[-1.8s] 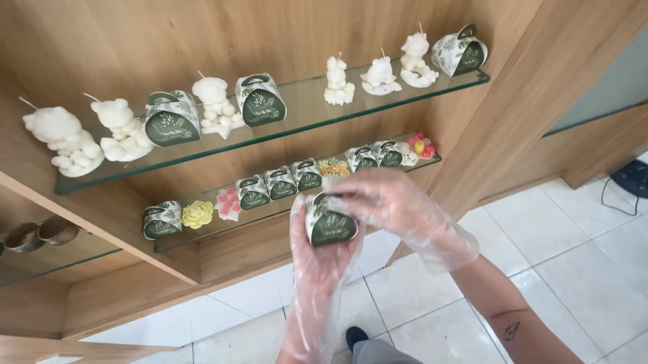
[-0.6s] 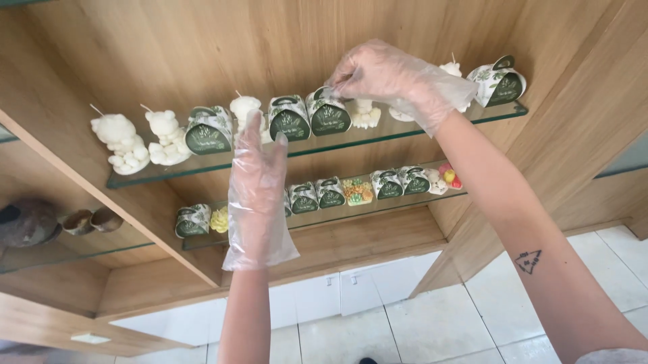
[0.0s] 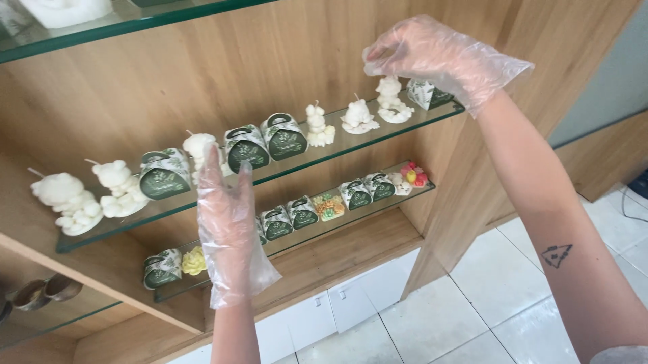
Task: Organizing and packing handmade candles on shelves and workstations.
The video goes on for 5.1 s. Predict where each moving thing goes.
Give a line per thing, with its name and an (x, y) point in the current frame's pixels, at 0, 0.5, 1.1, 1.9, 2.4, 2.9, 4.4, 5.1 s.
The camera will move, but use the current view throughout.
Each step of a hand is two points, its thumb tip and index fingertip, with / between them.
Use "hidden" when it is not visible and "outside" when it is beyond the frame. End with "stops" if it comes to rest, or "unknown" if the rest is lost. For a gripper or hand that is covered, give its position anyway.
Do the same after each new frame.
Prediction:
green leaf-patterned gift box: (283, 138) (283, 138) (283, 138) (283, 138) (283, 138) (283, 138) (283, 138) (293, 128)
white bear-on-moon candle: (392, 100) (399, 98) (407, 95) (396, 98) stops
white bunny candle: (318, 125) (318, 125) (318, 125) (318, 125) (318, 125) (324, 119) (335, 123) (335, 123)
green leaf-patterned gift box: (246, 149) (246, 149) (246, 149) (246, 149) (246, 149) (246, 149) (246, 149) (257, 140)
left hand: (246, 169)/(209, 144) (248, 168)/(213, 145) (252, 166)/(217, 143) (237, 174)/(191, 157) (248, 177)/(197, 164) (248, 177)/(198, 167) (253, 178)/(206, 159) (269, 160)/(235, 135)
right hand: (384, 72)/(373, 55) (392, 99)/(383, 75) (402, 96)/(397, 78) (362, 117)/(347, 103) (369, 116)/(355, 102) (331, 124)/(316, 102) (309, 111)/(296, 92) (303, 134)/(279, 109)

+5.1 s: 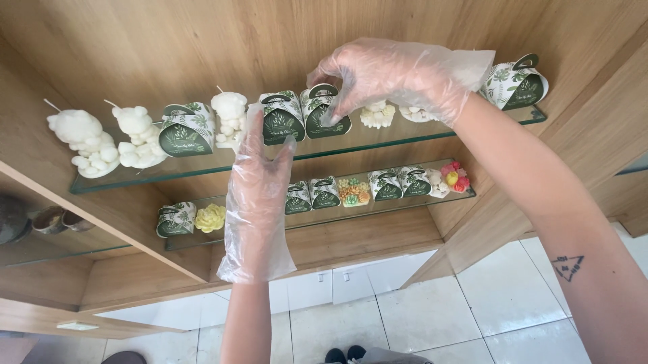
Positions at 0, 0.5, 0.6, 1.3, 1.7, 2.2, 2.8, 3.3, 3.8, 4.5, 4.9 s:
green leaf-patterned gift box: (325, 111) (333, 112) (334, 110) (333, 111) (333, 111) (332, 110) (346, 98) stops
green leaf-patterned gift box: (281, 118) (289, 118) (289, 116) (290, 117) (291, 117) (289, 116) (305, 108) stops
white bear-on-star candle: (231, 119) (231, 119) (231, 119) (231, 119) (231, 119) (231, 119) (242, 116) (243, 111) (260, 113) stops
green leaf-patterned gift box: (186, 130) (186, 130) (186, 130) (186, 130) (186, 130) (186, 130) (186, 130) (186, 130) (173, 131) (186, 116) (192, 119)
left hand: (291, 145)/(256, 109) (297, 144)/(263, 104) (297, 144)/(264, 104) (297, 146)/(264, 105) (298, 145)/(265, 102) (298, 144)/(264, 106) (218, 171)/(168, 154) (179, 192)/(118, 179) (191, 193)/(137, 178) (182, 201)/(131, 190) (186, 204)/(133, 192)
right hand: (335, 122)/(313, 86) (340, 120)/(320, 84) (341, 119)/(322, 84) (334, 120)/(318, 87) (334, 121)/(317, 90) (333, 122)/(312, 82) (241, 108)/(228, 69) (235, 113)/(229, 90) (182, 135)/(167, 84) (202, 135)/(163, 93) (205, 138)/(165, 97)

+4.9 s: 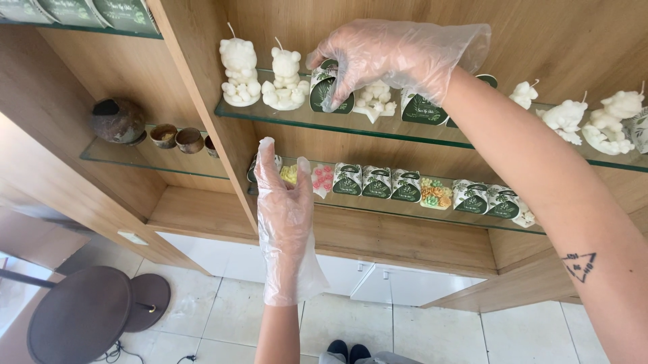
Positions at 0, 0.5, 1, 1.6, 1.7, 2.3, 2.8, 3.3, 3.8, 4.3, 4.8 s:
green leaf-patterned gift box: (332, 88) (347, 94) stops
left hand: (305, 164)/(266, 138) (305, 163)/(267, 136) (433, 86)/(407, 11) outside outside outside outside outside outside outside outside
right hand: (338, 109)/(312, 61) (431, 101)/(404, 33) outside outside outside outside outside outside outside outside outside

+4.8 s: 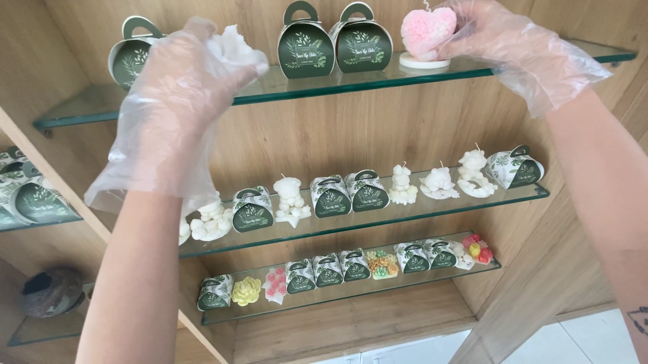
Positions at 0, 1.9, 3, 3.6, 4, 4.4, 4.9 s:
pink heart candle: (427, 36) hidden hidden hidden (488, 104) (488, 104) hidden
white sculpted hands candle: (237, 55) hidden hidden (294, 145) (294, 145) hidden hidden
left hand: (258, 68)/(215, 41) outside outside unknown
right hand: (435, 60)/(425, 25) (584, 208)/(583, 161) outside outside outside outside outside

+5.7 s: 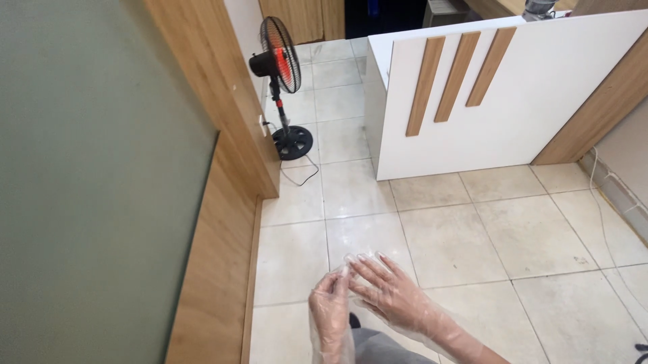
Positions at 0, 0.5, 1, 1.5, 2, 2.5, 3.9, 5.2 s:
left hand: (342, 275)/(346, 273) (326, 181)/(329, 183) (339, 109)/(343, 116) (374, 73)/(374, 80) (390, 33)/(387, 40) (413, 14)/(412, 20) (493, 2)/(494, 12) (485, 5)/(475, 29)
right hand: (361, 305)/(346, 278) (340, 202)/(326, 177) (346, 127)/(336, 107) (375, 82)/(366, 67) (390, 41)/(391, 27) (410, 18)/(421, 7) (456, 41)/(461, 55) (457, 39)/(456, 45)

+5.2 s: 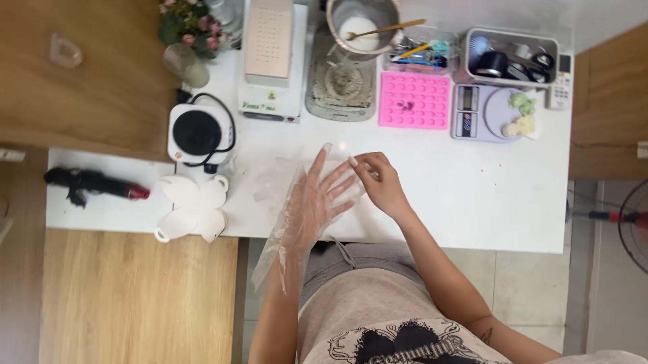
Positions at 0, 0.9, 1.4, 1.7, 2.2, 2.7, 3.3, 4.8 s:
left hand: (298, 168)/(324, 148) (251, 203)/(286, 163) (263, 203)/(291, 166) (251, 208)/(277, 171) (347, 193)/(366, 184) (367, 191)/(393, 196) (370, 200)/(401, 197) (293, 167)/(313, 141)
right hand: (355, 164)/(353, 161) (330, 157)/(334, 164) (347, 164)/(343, 169) (339, 179)/(344, 188) (363, 195)/(362, 190) (378, 182)/(377, 188) (383, 167)/(383, 165) (345, 173)/(353, 168)

